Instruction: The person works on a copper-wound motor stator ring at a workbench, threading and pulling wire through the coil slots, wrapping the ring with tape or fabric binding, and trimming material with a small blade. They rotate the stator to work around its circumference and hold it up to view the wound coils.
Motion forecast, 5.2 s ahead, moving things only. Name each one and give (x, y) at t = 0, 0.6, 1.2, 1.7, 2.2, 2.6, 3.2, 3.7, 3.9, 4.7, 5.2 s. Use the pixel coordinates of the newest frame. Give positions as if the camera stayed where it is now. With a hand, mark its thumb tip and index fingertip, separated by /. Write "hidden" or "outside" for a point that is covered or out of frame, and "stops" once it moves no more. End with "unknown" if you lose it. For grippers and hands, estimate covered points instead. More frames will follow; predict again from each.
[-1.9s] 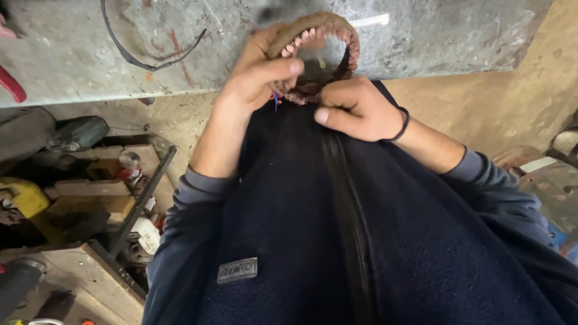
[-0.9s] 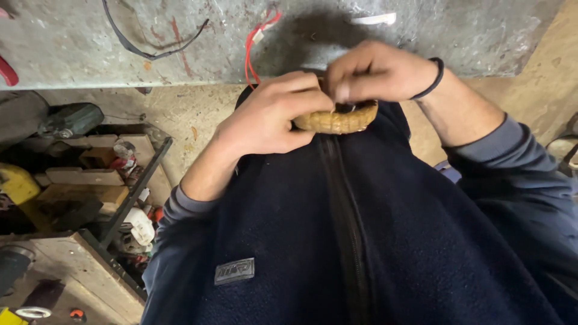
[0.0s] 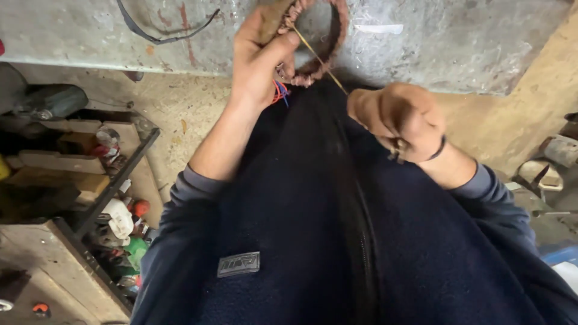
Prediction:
copper-wound stator ring: (305, 38) (322, 74) (320, 58) (340, 138) (341, 151) (305, 84) (275, 46) (291, 23) (283, 32) (318, 113) (309, 84)
tan binding twine: (320, 60) (417, 101) (320, 75) (344, 94) (365, 111) (356, 101) (335, 65) (315, 73) (328, 41) (376, 47) (407, 52)
left hand: (297, 42)/(291, 23) (304, 72)/(307, 46) (276, 48)/(288, 4) (320, 152)/(343, 123) (321, 173)/(370, 149) (306, 110)/(333, 59) (280, 43)/(276, 20) outside (208, 6)/outside (300, 125)/(320, 93) (305, 115)/(317, 59)
right hand: (434, 124)/(405, 137) (532, 142)/(492, 147) (357, 161)/(368, 154) (354, 117)/(339, 102) (345, 88)/(352, 74) (395, 107)/(400, 97) (516, 128)/(449, 141) (359, 169)/(374, 155) (402, 154)/(402, 117) (365, 73)/(335, 72) (465, 6)/(450, 32)

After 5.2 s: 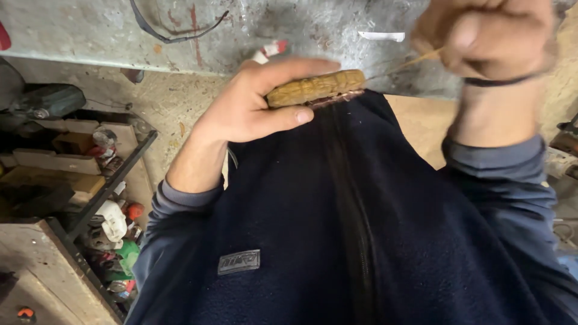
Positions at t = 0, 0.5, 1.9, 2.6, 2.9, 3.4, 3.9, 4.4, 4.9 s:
copper-wound stator ring: (315, 89) (270, 33) (327, 114) (330, 117) (322, 96) (311, 88) (310, 71) (315, 114) (326, 141)
tan binding twine: (406, 65) hidden (375, 144) (352, 138) (344, 137) (327, 99) hidden hidden hidden
left hand: (310, 119)/(324, 67) (271, 37)/(266, 2) (302, 122)/(329, 90) (331, 138)/(315, 111) (322, 115)/(307, 98) (316, 68)/(313, 67) (291, 67)/(294, 68) (311, 132)/(310, 114) (320, 164)/(321, 141)

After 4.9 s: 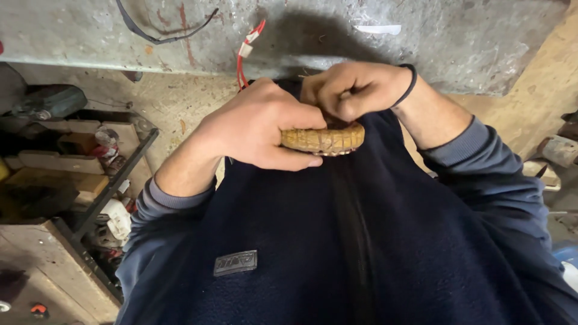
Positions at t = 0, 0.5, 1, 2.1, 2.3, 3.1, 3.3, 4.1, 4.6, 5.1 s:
copper-wound stator ring: (322, 138) (321, 140) (304, 110) (306, 135) (298, 117) (298, 57) (298, 26) (312, 51) (255, 3) hidden
tan binding twine: hidden (344, 133) (332, 100) (314, 128) (343, 96) (368, 91) (336, 75) (348, 107) (393, 78) (446, 86)
left hand: (316, 161)/(316, 138) (315, 176)/(315, 154) (311, 160)/(308, 134) (298, 170)/(307, 147) (293, 161)/(301, 133) (305, 78)/(291, 63) (299, 43)/(290, 33) (267, 30)/(280, 8) outside outside
right hand: (347, 119)/(333, 126) (342, 124)/(341, 126) (348, 11)/(338, 37) (306, 128)/(309, 128) (420, 22)/(407, 28) (457, 105)/(440, 118) (402, 139)/(408, 142) (399, 137)/(392, 142) (413, 91)/(405, 97) (463, 104)/(465, 112)

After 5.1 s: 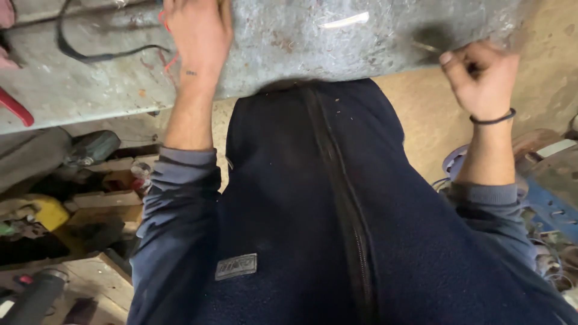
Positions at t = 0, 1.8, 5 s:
left hand: (221, 1)/(215, 1) (280, 36)/(292, 41) unknown

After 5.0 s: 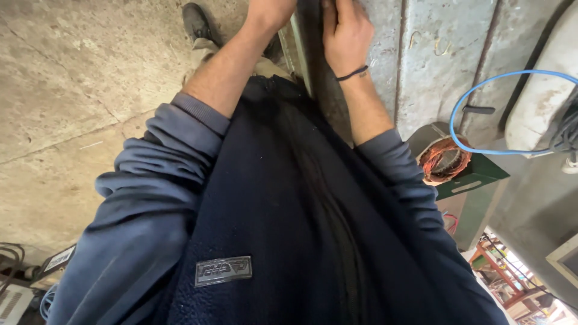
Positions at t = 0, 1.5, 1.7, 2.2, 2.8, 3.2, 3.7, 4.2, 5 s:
small white strip: hidden outside (409, 3) (397, 14) hidden hidden hidden hidden hidden
right hand: (329, 1)/outside outside (394, 17)/outside (351, 77)/(365, 52) (387, 52)/(402, 38) (379, 120)/(411, 97) (241, 26)/outside outside outside/(254, 8)

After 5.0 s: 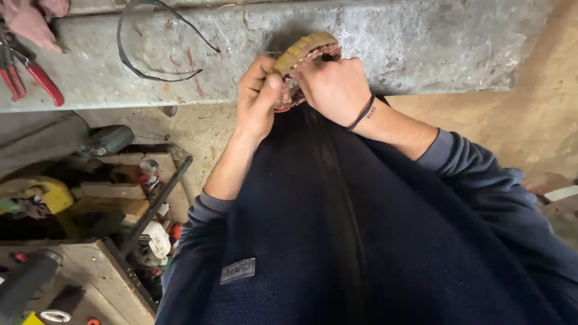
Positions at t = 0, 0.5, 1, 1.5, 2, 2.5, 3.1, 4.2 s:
copper-wound stator ring: (304, 69) (313, 94) (319, 125) (307, 98) (314, 88) (315, 88) (323, 93) (312, 104)
tan binding twine: (301, 60) (308, 68) (333, 117) (350, 134) (318, 106) (334, 135) (316, 126) hidden
left hand: (271, 77)/(277, 74) (306, 118)/(302, 106) (320, 147)/(310, 129) (299, 96)/(295, 98) (302, 84)/(298, 103) (285, 71)/(294, 91) (304, 99)/(311, 102) (321, 123)/(312, 94)
right hand: (297, 76)/(309, 78) (355, 116)/(343, 106) (327, 109)/(325, 113) (326, 121)/(324, 120) (332, 131)/(334, 131) (317, 127)/(321, 123) (325, 124)/(319, 116) (326, 93)/(327, 98)

